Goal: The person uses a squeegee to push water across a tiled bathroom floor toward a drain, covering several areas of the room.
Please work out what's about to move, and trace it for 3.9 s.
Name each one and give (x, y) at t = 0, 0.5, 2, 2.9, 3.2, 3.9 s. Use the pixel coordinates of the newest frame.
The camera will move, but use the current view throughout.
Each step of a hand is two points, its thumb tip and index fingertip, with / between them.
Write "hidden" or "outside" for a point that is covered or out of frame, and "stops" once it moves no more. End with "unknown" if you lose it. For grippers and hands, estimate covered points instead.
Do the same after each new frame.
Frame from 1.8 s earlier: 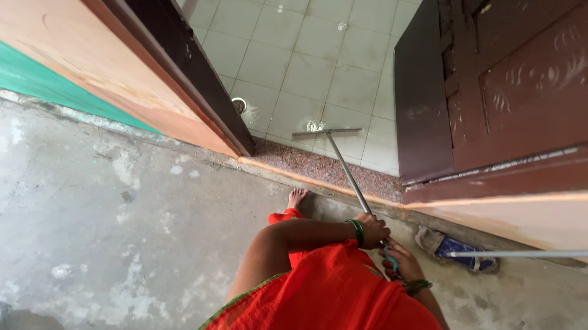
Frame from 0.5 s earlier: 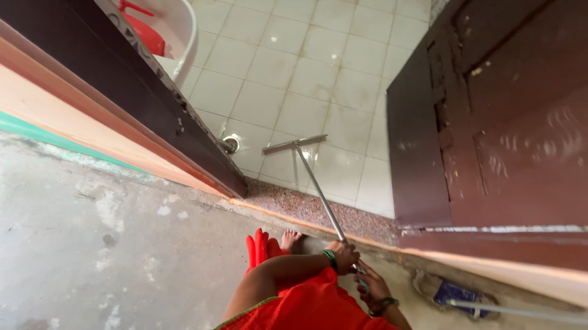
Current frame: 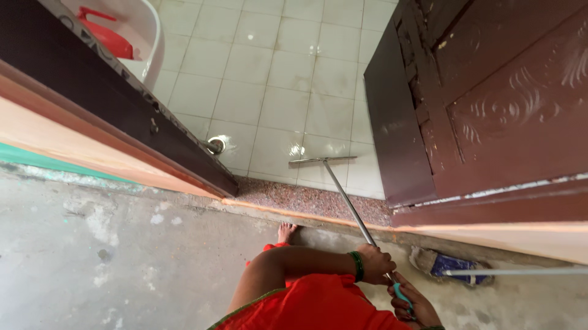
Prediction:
long-handled metal floor squeegee: (352, 209) (296, 115) (341, 186) (322, 165) (376, 205) (373, 185)
left hand: (390, 287)/(385, 270) (310, 169)/(311, 159) (359, 246)/(361, 239) (350, 227)/(348, 215) (422, 279)/(417, 268) (405, 242)/(402, 233)
right hand: (400, 284)/(390, 270) (304, 164)/(304, 157) (367, 250)/(363, 236) (353, 225)/(351, 216) (431, 277)/(421, 265) (407, 238)/(401, 232)

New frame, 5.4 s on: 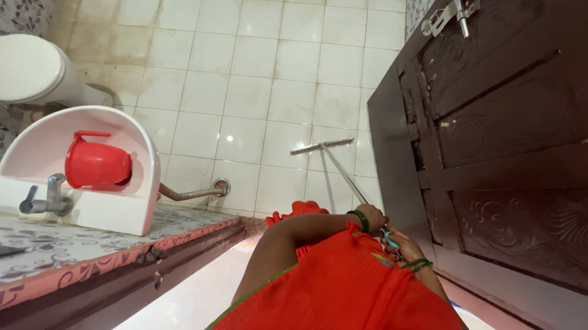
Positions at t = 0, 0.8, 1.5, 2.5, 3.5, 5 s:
long-handled metal floor squeegee: (348, 181) (319, 68) (345, 135) (313, 63) (349, 154) (315, 142)
left hand: (380, 234)/(382, 224) (326, 115)/(332, 103) (371, 188)/(373, 177) (324, 112)/(329, 99) (384, 206)/(385, 198) (342, 181)/(341, 169)
right hand: (390, 233)/(382, 225) (332, 107)/(330, 102) (378, 183)/(374, 180) (330, 103)/(325, 98) (393, 206)/(386, 202) (346, 173)/(340, 171)

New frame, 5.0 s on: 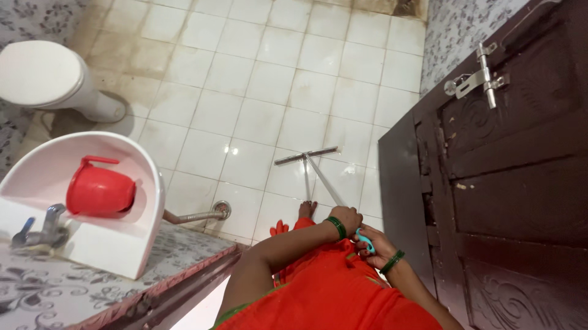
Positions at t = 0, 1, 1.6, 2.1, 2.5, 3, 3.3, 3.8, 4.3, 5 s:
long-handled metal floor squeegee: (331, 191) (335, 114) (360, 201) (347, 179) (325, 121) (326, 155) (345, 189) (297, 139) (276, 106) (339, 186)
left hand: (355, 235)/(355, 222) (336, 161)/(345, 151) (387, 256)/(386, 248) (362, 229)/(362, 227) (333, 164)/(336, 158) (346, 207)/(348, 198) (381, 242)/(381, 232) (331, 179)/(332, 173) (304, 144)/(304, 134) (378, 247)/(380, 232)
right hand: (361, 230)/(354, 226) (344, 151)/(340, 151) (398, 254)/(393, 254) (368, 233)/(363, 228) (334, 161)/(331, 160) (350, 205)/(346, 200) (388, 239)/(381, 233) (334, 177)/(329, 176) (304, 134)/(302, 142) (381, 236)/(375, 234)

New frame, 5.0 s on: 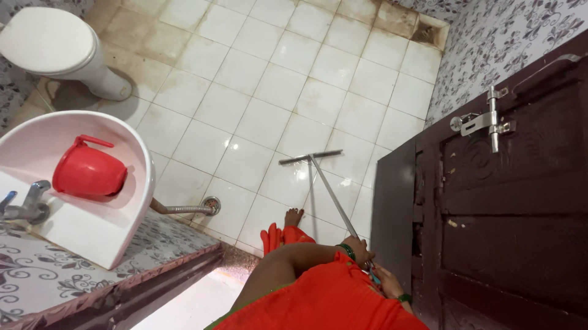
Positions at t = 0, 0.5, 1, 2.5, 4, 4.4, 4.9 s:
long-handled metal floor squeegee: (336, 203) (325, 150) (323, 120) (358, 120) (272, 119) (288, 141) (335, 204)
left hand: (367, 271)/(371, 256) (342, 203)/(345, 194) (332, 166)/(337, 156) (350, 167)/(359, 157) (295, 155)/(296, 148) (319, 183)/(319, 173) (367, 261)/(369, 249)
right hand: (371, 261)/(365, 258) (347, 199)/(343, 195) (336, 157)/(331, 159) (357, 157)/(356, 160) (296, 155)/(294, 158) (322, 183)/(319, 186) (372, 261)/(368, 257)

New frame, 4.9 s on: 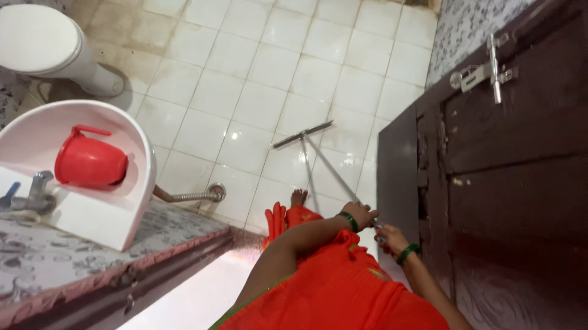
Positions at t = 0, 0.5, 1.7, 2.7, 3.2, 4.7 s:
long-handled metal floor squeegee: (336, 175) (357, 207) (337, 146) (322, 92) (326, 62) (331, 13)
left hand: (373, 227)/(374, 216) (388, 262)/(397, 251) (367, 197)/(368, 187) (330, 138)/(339, 125) (341, 99)/(343, 94) (336, 52)/(341, 49)
right hand: (377, 227)/(373, 224) (398, 264)/(392, 256) (373, 194)/(367, 193) (336, 125)/(333, 127) (346, 95)/(341, 95) (343, 49)/(339, 49)

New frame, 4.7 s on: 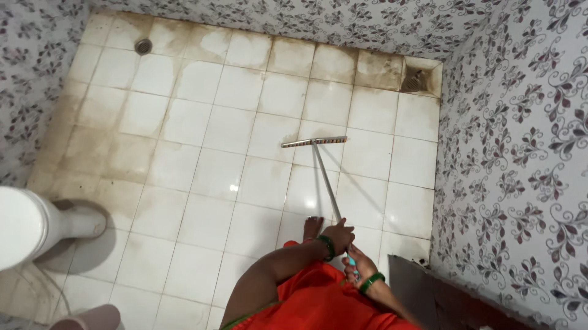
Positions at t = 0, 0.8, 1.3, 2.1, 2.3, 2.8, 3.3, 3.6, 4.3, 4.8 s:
long-handled metal floor squeegee: (331, 193) (326, 137) (336, 84) (359, 159) (361, 127) (377, 102) (384, 211) (388, 233) (422, 118) (391, 183)
left hand: (342, 248)/(347, 240) (339, 187)/(344, 181) (334, 129)/(346, 114) (367, 215)/(377, 205) (366, 174)/(376, 163) (371, 146)/(385, 136) (387, 279)/(393, 274) (389, 307)/(393, 301) (396, 169)/(421, 159) (389, 231)/(401, 226)
right hand: (351, 250)/(345, 244) (343, 188)/(343, 189) (347, 109)/(345, 114) (378, 213)/(374, 213) (374, 166)/(367, 172) (385, 135)/(382, 140) (396, 279)/(390, 277) (398, 303)/(389, 299) (425, 159)/(419, 162) (402, 233)/(397, 229)

